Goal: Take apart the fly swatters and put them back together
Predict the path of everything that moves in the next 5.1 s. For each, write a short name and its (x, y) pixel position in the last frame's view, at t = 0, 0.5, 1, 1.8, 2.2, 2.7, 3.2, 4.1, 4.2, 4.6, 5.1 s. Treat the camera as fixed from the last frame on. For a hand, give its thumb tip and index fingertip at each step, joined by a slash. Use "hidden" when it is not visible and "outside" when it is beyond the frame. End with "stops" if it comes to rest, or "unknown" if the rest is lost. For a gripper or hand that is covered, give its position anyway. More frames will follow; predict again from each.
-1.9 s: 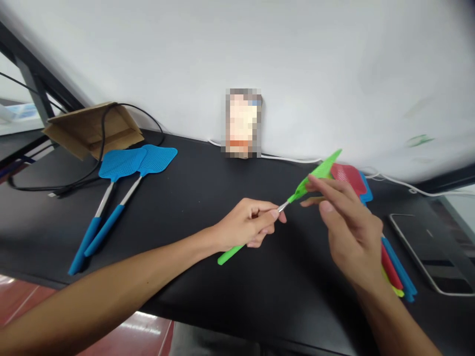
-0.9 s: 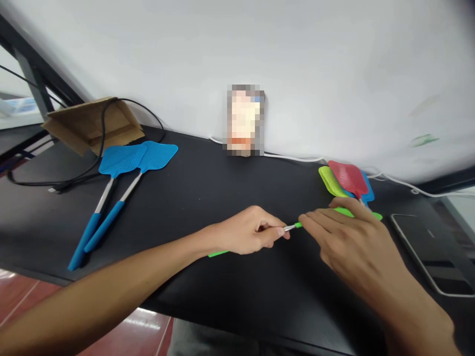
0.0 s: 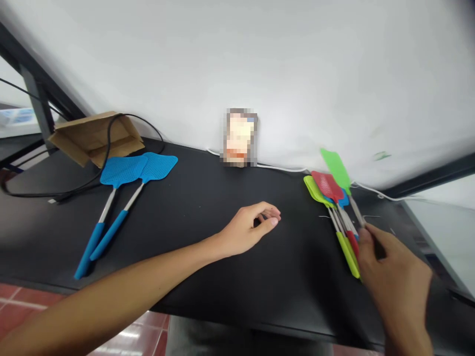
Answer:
green fly swatter: (356, 211) (354, 224) stops
blue mesh swatter head: (158, 166) (158, 166) (158, 166) (284, 146) (321, 168) (345, 142) (264, 171) (241, 167) (253, 178) (262, 180) (246, 187)
telescopic metal swatter rod: (134, 196) (134, 196) (137, 198) (288, 187) (294, 196) (318, 213) (287, 240) (276, 220) (280, 217) (296, 244) (303, 242)
blue swatter handle grip: (109, 234) (109, 234) (128, 217) (290, 237) (284, 208) (265, 204) (261, 222) stops
left hand: (277, 219)/(280, 217) (235, 237)/(244, 229) (135, 219)/(127, 220) (299, 219)/(291, 214) (287, 206)/(284, 220) (269, 207)/(272, 201) (280, 201)/(284, 206) (269, 190)/(269, 200) (277, 199)/(279, 203) (279, 200)/(273, 217) (268, 200)/(257, 209)
right hand: (357, 233)/(355, 225) (364, 227)/(367, 219) (272, 206)/(266, 204) (293, 199)/(277, 197) (299, 188)/(294, 196) (325, 187)/(315, 193) (280, 211)/(276, 224) (273, 219)/(269, 228) (274, 218)/(272, 227) (278, 212)/(277, 225) (278, 218)/(278, 228)

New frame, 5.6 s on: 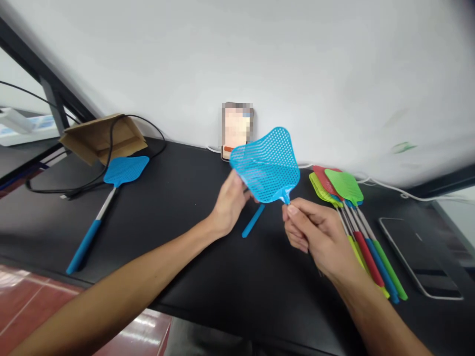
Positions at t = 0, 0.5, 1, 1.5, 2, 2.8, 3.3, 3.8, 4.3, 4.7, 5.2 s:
blue mesh swatter head: (267, 166) (263, 176) (268, 175) (258, 190) (253, 192) (241, 190) (255, 192) (256, 184) stops
telescopic metal swatter rod: (306, 243) (279, 211) (293, 208) (291, 208) (289, 209) (307, 227) (280, 219) (286, 214) (278, 212) (284, 206) (306, 188)
blue swatter handle grip: (253, 221) (253, 221) (253, 221) (253, 221) (253, 221) (253, 221) (253, 221) (253, 221) (258, 214) (274, 218) (279, 204)
left hand: (243, 179)/(260, 183) (257, 188)/(262, 174) (255, 187)/(268, 168) (256, 187)/(251, 183) (254, 175)/(241, 187) (240, 175)/(235, 175) (251, 196)/(260, 186) (239, 197)/(260, 190) (267, 221)/(253, 216) (271, 226)/(265, 225) (269, 215)/(283, 202)
right hand: (284, 211)/(285, 228) (277, 211)/(284, 229) (288, 209)/(298, 226) (286, 216)/(296, 232) (291, 215)/(290, 220) (293, 201)/(296, 193) (282, 210)/(285, 195) (286, 211)/(283, 198) (275, 211)/(295, 220) (286, 213)/(295, 218) (303, 194)/(303, 197)

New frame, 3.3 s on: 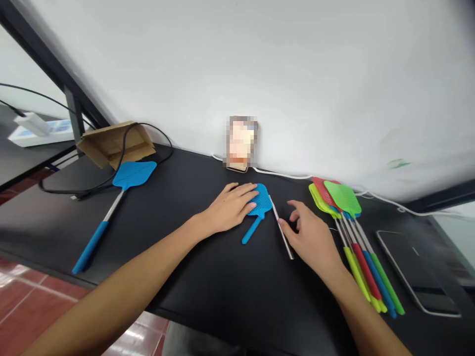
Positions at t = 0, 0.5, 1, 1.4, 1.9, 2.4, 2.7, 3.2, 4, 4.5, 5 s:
blue mesh swatter head: (258, 199) (258, 191) (257, 190) (257, 190) (257, 190) (257, 190) (257, 190) (257, 190) (257, 190) (258, 190) (265, 190)
telescopic metal swatter rod: (281, 226) (286, 221) (279, 219) (284, 213) (306, 197) (320, 204) (314, 205) (313, 214) (281, 197) (246, 177) (267, 185)
blue swatter handle grip: (252, 229) (252, 229) (260, 222) (274, 229) (276, 215) (265, 217) (262, 217) (263, 221) hidden hidden hidden
left hand: (253, 202)/(262, 193) (241, 203)/(262, 197) (268, 227)/(255, 222) (272, 232)/(266, 231) (271, 222)/(285, 210) (271, 222)/(275, 221) (271, 221)/(273, 220) (272, 224)/(272, 230) (264, 208)/(266, 212) (246, 186)/(247, 186) (256, 195)/(257, 197)
right hand: (283, 218)/(286, 203) (286, 219)/(284, 206) (276, 218)/(295, 228) (287, 220)/(295, 226) (303, 202)/(304, 205) (301, 208)/(304, 207) (299, 210)/(301, 208) (291, 216)/(284, 214) (295, 215)/(284, 208) (249, 188)/(274, 178) (269, 192)/(279, 203)

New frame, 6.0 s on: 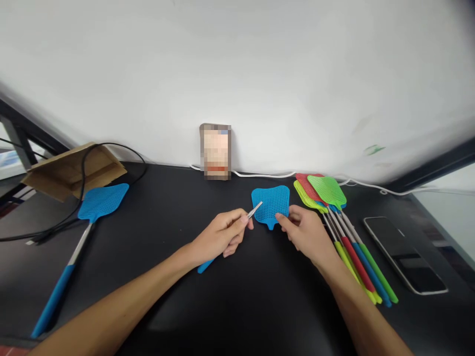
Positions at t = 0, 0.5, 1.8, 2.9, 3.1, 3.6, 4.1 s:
blue mesh swatter head: (270, 205) (262, 206) (262, 206) (267, 198) (288, 175) (277, 179) (278, 180)
telescopic metal swatter rod: (250, 214) (255, 230) (285, 222) (241, 221) (242, 226) (243, 222) (244, 223)
blue swatter handle grip: (208, 263) (201, 268) (197, 273) (209, 273) (208, 271) (210, 265) (212, 267)
left hand: (248, 217)/(251, 228) (254, 228)/(252, 245) (258, 237)/(253, 255) (246, 215)/(254, 220) (249, 218)/(253, 224) stops
right hand: (276, 213)/(281, 219) (266, 218)/(264, 228) (305, 203)/(314, 214) (274, 196)/(278, 205) (282, 190)/(286, 198) (272, 197)/(271, 205) (271, 197)/(270, 206)

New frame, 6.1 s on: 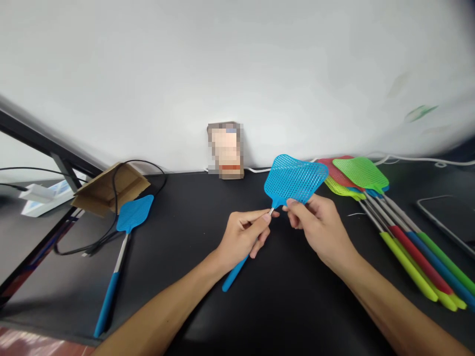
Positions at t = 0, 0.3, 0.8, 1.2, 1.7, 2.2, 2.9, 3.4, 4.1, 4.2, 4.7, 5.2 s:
blue mesh swatter head: (294, 180) (282, 174) (293, 180) (310, 193) (287, 177) (317, 175) (359, 174) stops
telescopic metal swatter rod: (263, 223) (255, 224) (257, 232) (267, 237) (265, 233) hidden hidden (395, 217) stops
blue swatter handle grip: (235, 272) (231, 271) (233, 271) (235, 279) (249, 281) hidden hidden (444, 274) stops
blue mesh swatter head: (135, 213) (135, 213) (135, 213) (135, 213) (135, 213) (135, 213) (135, 213) (173, 211) (246, 135) (258, 129) (211, 150) (168, 146)
telescopic metal swatter rod: (122, 252) (122, 252) (122, 252) (122, 252) (122, 252) (122, 252) (122, 252) (159, 275) (266, 203) (268, 201) (249, 204) (235, 202)
blue swatter handle grip: (107, 304) (107, 304) (107, 304) (107, 304) (107, 304) (107, 304) hidden hidden (275, 245) (271, 251) (274, 244) (281, 247)
left hand: (271, 214)/(280, 217) (263, 209)/(272, 220) (267, 216)/(280, 225) (278, 226)/(288, 235) (271, 216)/(279, 227) (283, 230)/(292, 228) (125, 280)/(124, 264) (156, 300)/(166, 303) (274, 220)/(279, 217) (272, 220)/(279, 214) (259, 214)/(267, 221) (218, 185)/(224, 194)
right hand: (284, 198)/(292, 216) (296, 185)/(281, 208) (302, 183)/(305, 196) (310, 193)/(309, 208) (294, 195)/(287, 220) unknown

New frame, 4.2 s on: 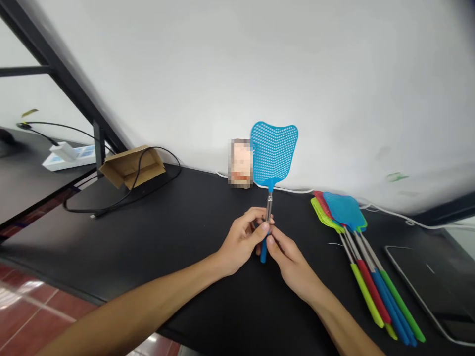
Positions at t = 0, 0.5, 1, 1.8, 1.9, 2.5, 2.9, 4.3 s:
blue mesh swatter head: (274, 153) (234, 159) (205, 146) (286, 199) (287, 200) (290, 207) (325, 201) (280, 218)
telescopic metal swatter rod: (269, 211) (254, 208) (244, 203) (253, 260) (254, 260) (251, 269) (256, 282) (261, 249)
blue swatter handle grip: (264, 248) (267, 244) (271, 248) (288, 231) (293, 247) (293, 247) (293, 247) (269, 242)
left hand: (270, 224)/(276, 223) (263, 216)/(266, 224) (240, 186)/(240, 194) (269, 233)/(278, 227) (270, 230)/(279, 230) (275, 233)/(274, 249) (283, 253)/(279, 265) (265, 241)/(253, 249)
right hand: (267, 235)/(258, 241) (264, 241)/(260, 253) (267, 249)/(263, 241) (286, 232)/(286, 229) (286, 232)/(284, 229) (292, 219)/(286, 233) (316, 209)/(312, 229) (269, 249)/(286, 260)

